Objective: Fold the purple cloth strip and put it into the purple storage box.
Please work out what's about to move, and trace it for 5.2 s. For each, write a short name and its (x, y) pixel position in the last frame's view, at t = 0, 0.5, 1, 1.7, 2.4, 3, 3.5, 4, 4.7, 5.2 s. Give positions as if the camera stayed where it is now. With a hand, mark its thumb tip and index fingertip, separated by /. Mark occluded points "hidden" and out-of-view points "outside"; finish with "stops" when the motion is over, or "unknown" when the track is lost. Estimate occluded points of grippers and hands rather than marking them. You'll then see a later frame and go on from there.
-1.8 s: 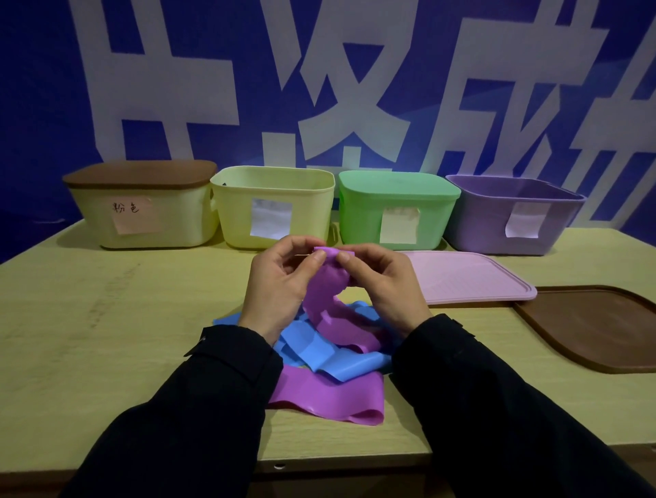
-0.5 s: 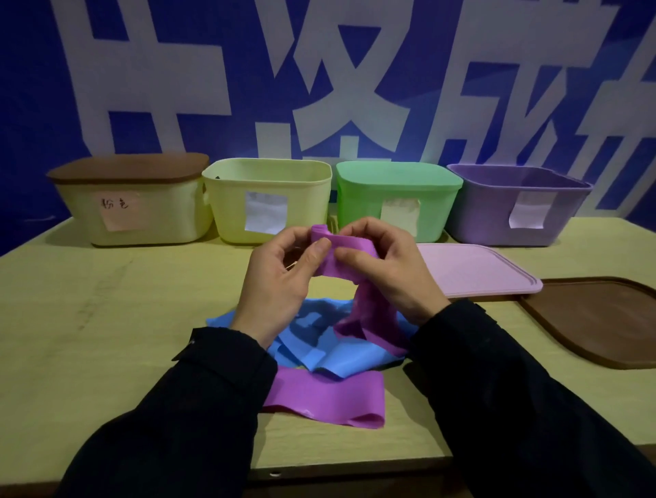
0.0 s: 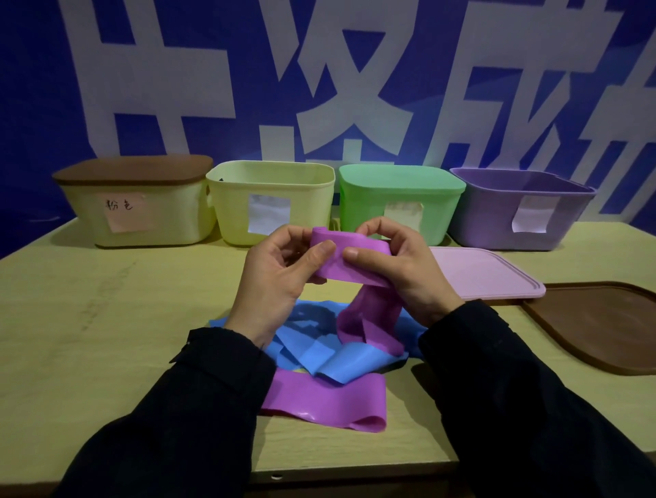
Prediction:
purple cloth strip: (361, 275) (359, 283) (354, 278) (354, 280) (353, 279) (349, 267) (347, 270) (345, 275) (343, 274) (348, 270)
left hand: (331, 246)/(326, 242) (340, 259)/(346, 250) (333, 257)/(340, 245) (339, 256)/(348, 245) (332, 254)/(334, 222) (329, 247)/(328, 220) (334, 254)/(329, 230) (344, 259)/(335, 238) (334, 256)/(331, 243) (327, 250)/(328, 228)
right hand: (340, 258)/(356, 243) (339, 253)/(340, 250) (342, 256)/(338, 254) (337, 256)/(339, 253) (336, 257)/(345, 257) (354, 259)/(363, 262) (347, 248)/(345, 254) (340, 253)/(344, 260) (340, 264)/(348, 271) (347, 256)/(350, 260)

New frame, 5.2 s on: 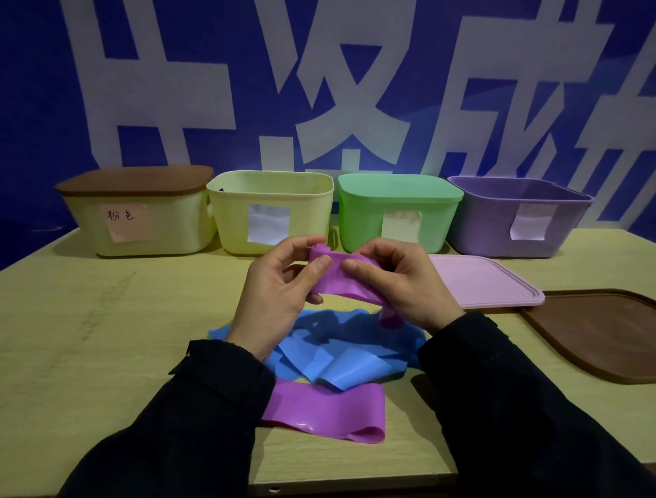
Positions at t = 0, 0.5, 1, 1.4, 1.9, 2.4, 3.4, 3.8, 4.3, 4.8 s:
purple cloth strip: (345, 279) (341, 279) (341, 280) (343, 284) (343, 281) (343, 278) (345, 278) (346, 285) (341, 270) (337, 269)
left hand: (325, 259)/(326, 238) (325, 262)/(322, 247) (330, 264)/(325, 244) (338, 268)/(335, 250) (335, 262)/(337, 246) (332, 263)/(337, 237) (339, 270)/(325, 246) (346, 268)/(332, 252) (330, 266)/(321, 245) (329, 259)/(326, 242)
right hand: (345, 266)/(348, 270) (346, 267)/(354, 272) (343, 266)/(348, 271) (340, 266)/(346, 271) (341, 264)/(349, 268) (339, 264)/(344, 265) (344, 264)/(351, 267) (340, 269)/(346, 270) (354, 269)/(360, 259) (348, 266)/(353, 257)

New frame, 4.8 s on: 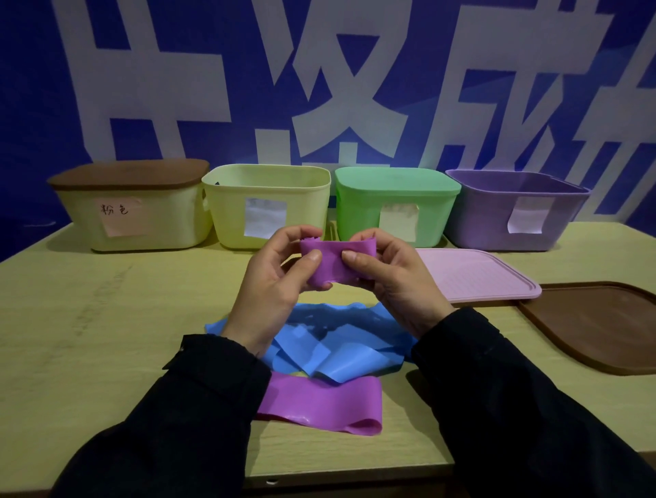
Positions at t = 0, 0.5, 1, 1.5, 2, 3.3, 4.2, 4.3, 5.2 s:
purple cloth strip: (334, 262) (338, 261) (333, 259) (333, 257) (333, 257) (444, 209) (508, 179) (504, 187) hidden
left hand: (326, 252)/(322, 235) (329, 256)/(326, 233) (340, 258)/(330, 238) (328, 256)/(327, 226) (340, 259)/(327, 237) (439, 193)/(446, 190) (502, 178)/(498, 179) (501, 180)/(499, 181) (392, 217)/(397, 220)
right hand: (345, 259)/(350, 250) (344, 256)/(341, 249) (335, 259)/(337, 254) (340, 257)/(347, 248) (339, 261)/(339, 252) (456, 211)/(459, 210) (513, 180)/(512, 176) (510, 181)/(506, 179) (398, 222)/(393, 225)

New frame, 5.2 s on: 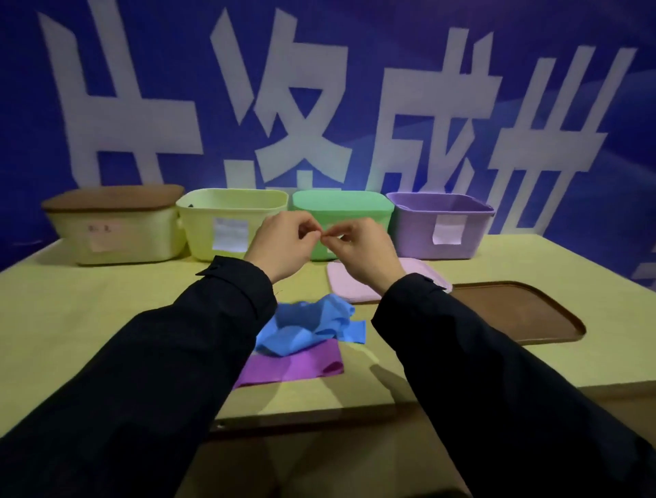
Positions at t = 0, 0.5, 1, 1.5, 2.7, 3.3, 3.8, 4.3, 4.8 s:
purple cloth strip: (290, 366) (290, 366) (221, 322) (267, 264) (272, 307) (271, 307) stops
left hand: (317, 232)/(322, 235) (193, 343)/(143, 353) (191, 277)/(208, 256) (256, 170)/(269, 150) (266, 231)/(278, 242) (265, 245)/(270, 239) (264, 245)/(266, 236) (268, 242)/(267, 237) (269, 248)/(268, 234)
right hand: (323, 236)/(322, 239) (238, 299)/(233, 306) (214, 266)/(206, 267) (277, 181)/(266, 186) (278, 242)/(279, 248) (277, 246)/(281, 239) (278, 247)/(276, 237) (276, 249)/(275, 243) (276, 250)/(273, 243)

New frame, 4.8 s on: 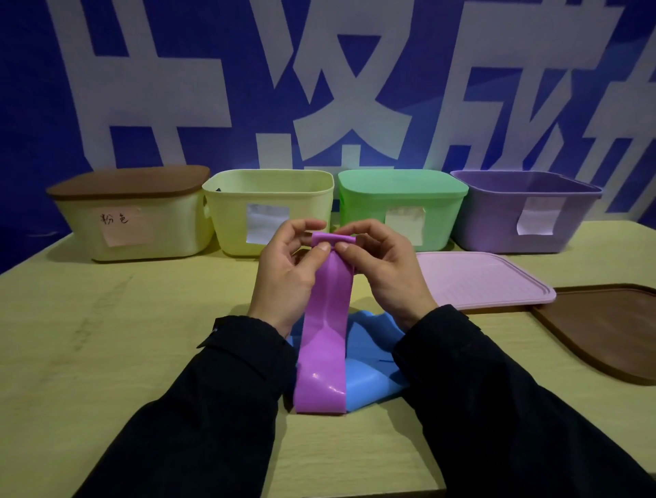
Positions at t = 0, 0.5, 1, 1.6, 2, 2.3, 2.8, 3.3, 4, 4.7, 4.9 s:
purple cloth strip: (325, 324) (322, 328) (332, 322) (328, 319) (330, 316) (327, 308) (338, 301) (372, 289) (365, 264) (358, 264) (354, 265)
left hand: (328, 244)/(328, 225) (318, 243)/(328, 237) (327, 242)/(319, 221) (326, 242)/(327, 232) (328, 245)/(322, 228) (322, 220)/(331, 239) (334, 240)/(348, 239) (330, 226)/(341, 219) (344, 231)/(342, 225) (337, 233)/(342, 219) (340, 239)/(337, 226)
right hand: (338, 245)/(335, 236) (335, 250)/(334, 240) (339, 245)/(338, 238) (341, 246)/(344, 238) (339, 243)/(342, 237) (326, 252)/(329, 242) (348, 241)/(347, 244) (343, 241)/(342, 237) (352, 236)/(342, 236) (350, 240)/(338, 231) (345, 245)/(340, 232)

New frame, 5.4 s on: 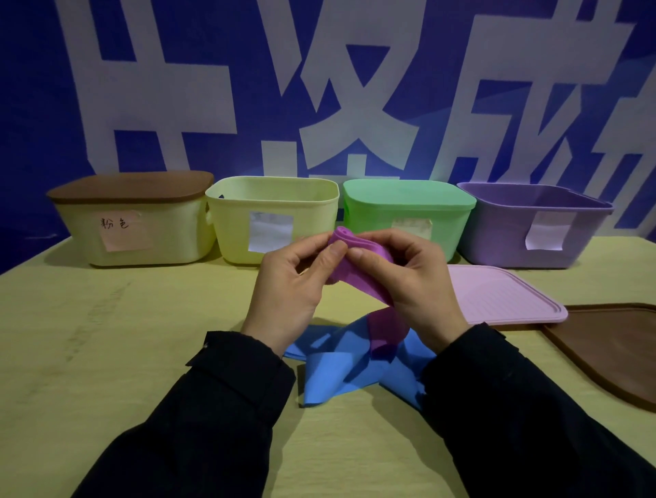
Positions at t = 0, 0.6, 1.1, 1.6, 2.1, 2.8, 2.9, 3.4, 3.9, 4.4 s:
purple cloth strip: (364, 277) (357, 275) (355, 275) (351, 268) (355, 271) (352, 269) (352, 270) (355, 269) (359, 265) (359, 262)
left hand: (340, 244)/(348, 235) (336, 246)/(345, 242) (333, 246)/(336, 231) (343, 249)/(326, 230) (341, 249)/(348, 238) (334, 246)/(345, 232) (331, 245)/(350, 238) (338, 247)/(349, 239) (336, 249)/(333, 235) (368, 288)/(353, 237)
right hand: (350, 253)/(352, 240) (353, 255)/(355, 252) (346, 259)/(353, 258) (353, 255)/(356, 254) (354, 252)/(357, 253) (354, 256)/(354, 250) (354, 257)/(355, 253) (349, 267)/(355, 267) (364, 260)/(365, 261) (367, 254)/(371, 260)

